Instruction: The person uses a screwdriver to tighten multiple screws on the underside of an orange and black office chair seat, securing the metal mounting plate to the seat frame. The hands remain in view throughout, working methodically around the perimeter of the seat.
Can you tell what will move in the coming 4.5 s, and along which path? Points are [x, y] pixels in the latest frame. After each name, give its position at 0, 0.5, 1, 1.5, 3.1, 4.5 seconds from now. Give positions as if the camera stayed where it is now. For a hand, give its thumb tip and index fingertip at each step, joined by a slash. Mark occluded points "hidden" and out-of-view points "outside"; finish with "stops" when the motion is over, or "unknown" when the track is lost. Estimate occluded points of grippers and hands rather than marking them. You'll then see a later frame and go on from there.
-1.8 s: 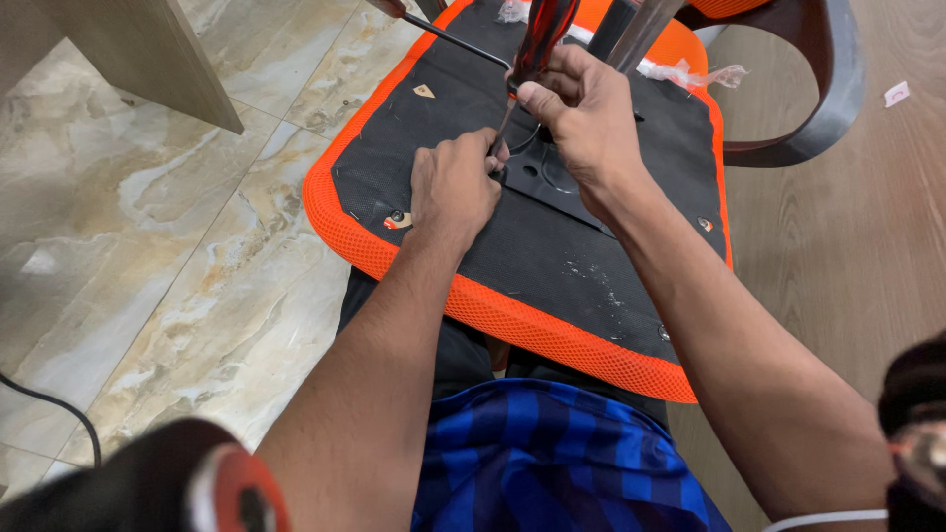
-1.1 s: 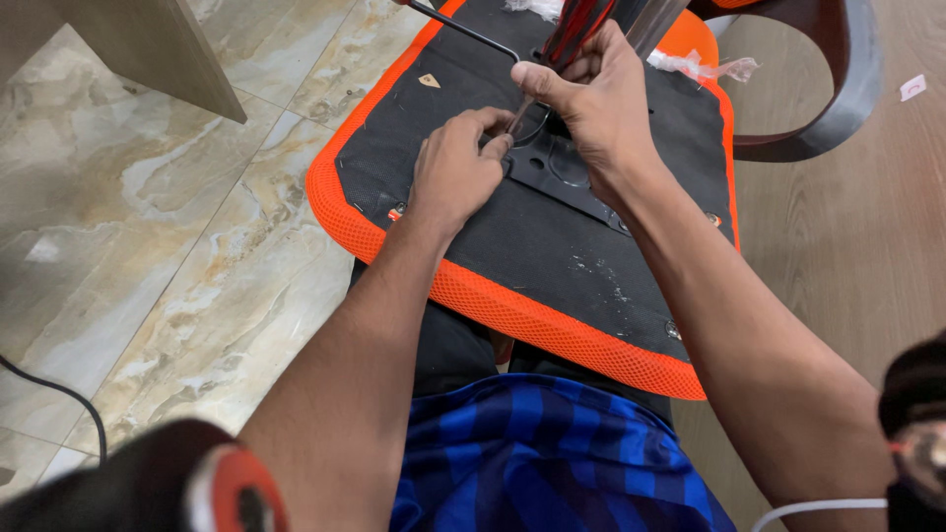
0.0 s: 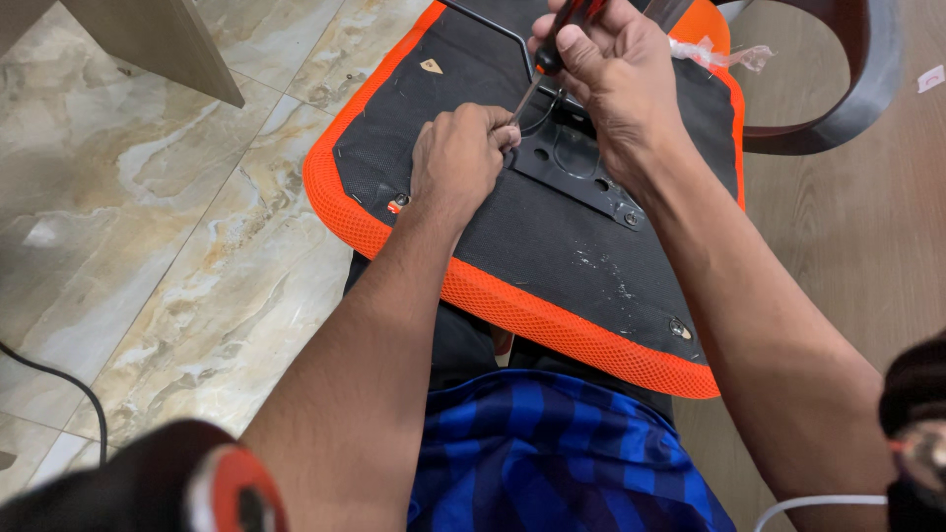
red and black screwdriver: [556, 44] [568, 32] [576, 13] [575, 15] [630, 53] [626, 208]
left hand: [515, 129]/[514, 131] [530, 118]/[518, 87] [561, 58]/[555, 33] [573, 60]/[558, 40] [482, 145]/[496, 129] [579, 206]/[585, 161]
right hand: [556, 26]/[555, 2] [541, 30]/[556, 13] outside outside outside [604, 154]/[598, 167]

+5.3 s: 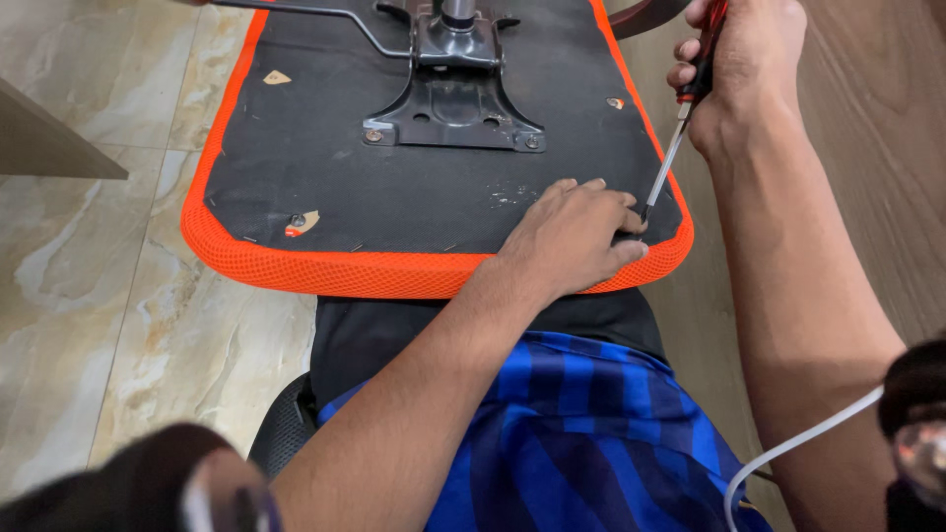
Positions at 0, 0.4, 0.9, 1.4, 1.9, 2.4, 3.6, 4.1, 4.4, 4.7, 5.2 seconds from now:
red and black screwdriver: [696, 81] [741, 91] [722, 105] [722, 96] [730, 102] [714, 102] [688, 101] [692, 88] [699, 88] [712, 94] [699, 99]
left hand: [635, 248]/[638, 223] [642, 260]/[636, 256] [623, 226]/[615, 225] [602, 218]/[609, 215] [558, 171]/[568, 167] [558, 171]/[570, 169] [648, 182]/[629, 211] [641, 188]/[631, 215] [645, 187]/[627, 219] [644, 200]/[624, 224] [640, 202]/[633, 211]
right hand: outside/[723, 6] outside/[762, 2] outside/[752, 29] outside/[772, 27] outside/[792, 37] outside/[771, 32] outside/[707, 36] outside/[709, 30] outside/[699, 5] outside/[742, 53] outside/[732, 15]

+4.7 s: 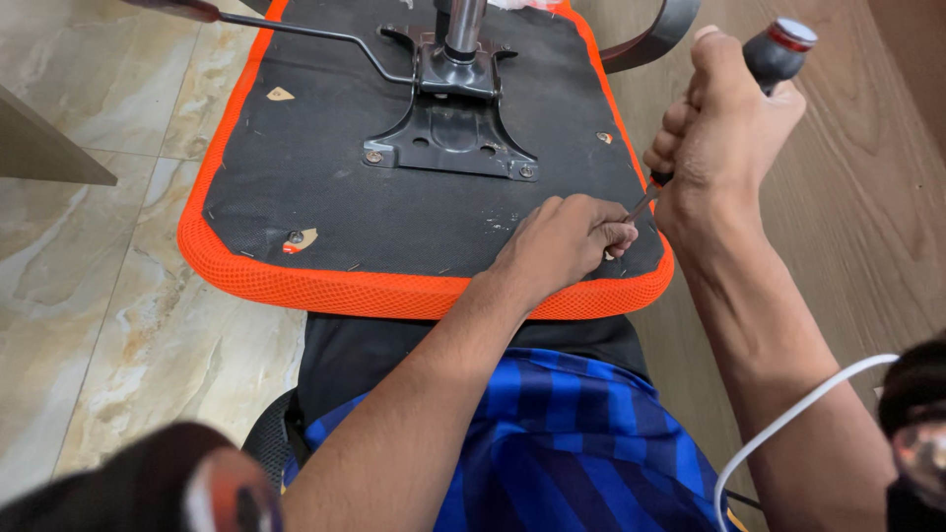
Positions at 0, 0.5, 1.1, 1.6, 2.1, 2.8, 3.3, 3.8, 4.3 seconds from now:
red and black screwdriver: [695, 136] [683, 140] [670, 148] [666, 128] [674, 125] [706, 133] [679, 135] [687, 136] [705, 142]
left hand: [630, 229]/[612, 251] [627, 231]/[620, 239] [623, 237]/[617, 235] [622, 240]/[610, 241] [626, 242]/[611, 237] [622, 248]/[618, 233] [613, 243]/[610, 244] [631, 240]/[623, 227] [628, 240]/[623, 231]
right hand: [708, 44]/[722, 100] [696, 25]/[713, 67] [688, 31]/[708, 69] [658, 60]/[687, 86] [682, 107]/[680, 86] [644, 183]/[653, 162] [639, 187]/[646, 154] [666, 177]/[677, 131] [689, 157]/[706, 114]

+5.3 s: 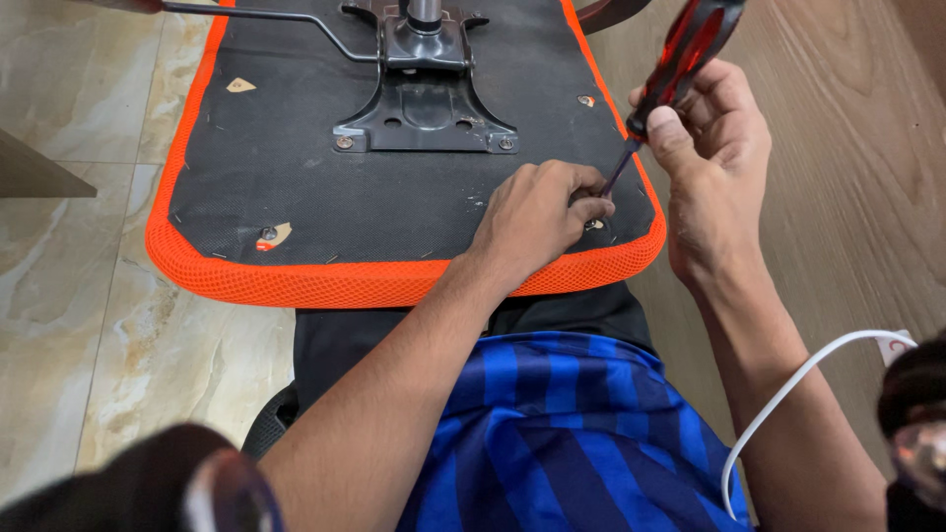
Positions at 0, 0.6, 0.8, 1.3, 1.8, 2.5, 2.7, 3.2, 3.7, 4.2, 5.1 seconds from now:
red and black screwdriver: [661, 92] [643, 86] [619, 80] [630, 89] [649, 85] [660, 69] [662, 65] [669, 59] [668, 58] [677, 56] [676, 66]
right hand: [655, 118]/[669, 72] [650, 84]/[655, 42] [622, 98]/[636, 50] [631, 89]/[625, 69] [639, 76]/[648, 58] [650, 79]/[674, 16] [643, 78]/[666, 35] [657, 69]/[675, 20] [650, 77]/[658, 43] [665, 70]/[670, 33] [676, 65]/[686, 12]

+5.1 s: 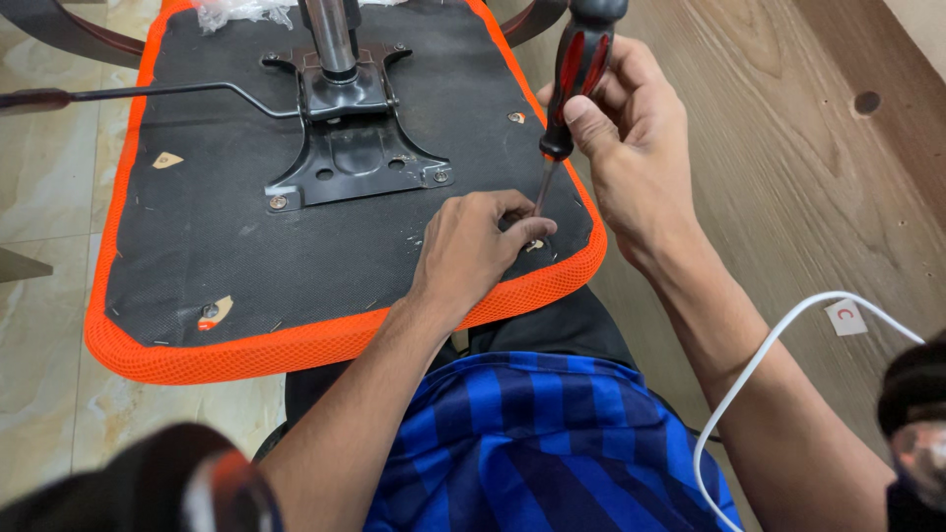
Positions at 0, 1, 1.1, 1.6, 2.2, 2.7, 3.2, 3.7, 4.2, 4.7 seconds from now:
red and black screwdriver: [571, 100] [498, 99] [496, 97] [486, 96] [438, 93] [449, 94] [471, 89] [481, 90] stops
left hand: [546, 228]/[535, 221] [483, 167]/[493, 191] [482, 169]/[492, 190] [473, 164]/[484, 185] [442, 155]/[459, 176] [447, 158]/[463, 176] [456, 163]/[470, 183] stops
right hand: [570, 100]/[569, 50] [524, 248]/[543, 242] [525, 246]/[518, 238] [539, 246]/[515, 241] [516, 253]/[523, 229] [518, 254]/[528, 229] [531, 248]/[547, 239] [525, 249]/[552, 242] [530, 248]/[551, 239] [526, 248]/[534, 235]

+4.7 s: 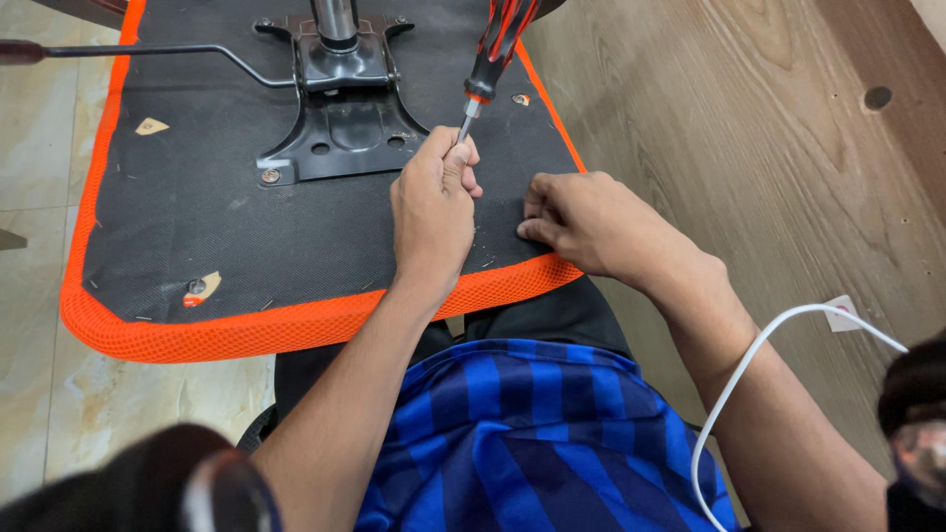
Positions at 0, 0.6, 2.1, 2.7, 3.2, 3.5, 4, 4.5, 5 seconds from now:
red and black screwdriver: [488, 68] [494, 71] [505, 81] stops
right hand: [528, 234]/[537, 221] [525, 240]/[514, 217] [544, 235]/[525, 223] [546, 232]/[523, 219] [542, 232]/[529, 221] [513, 242]/[523, 206] [544, 234]/[518, 224] [543, 233]/[528, 229] [527, 231]/[543, 220]

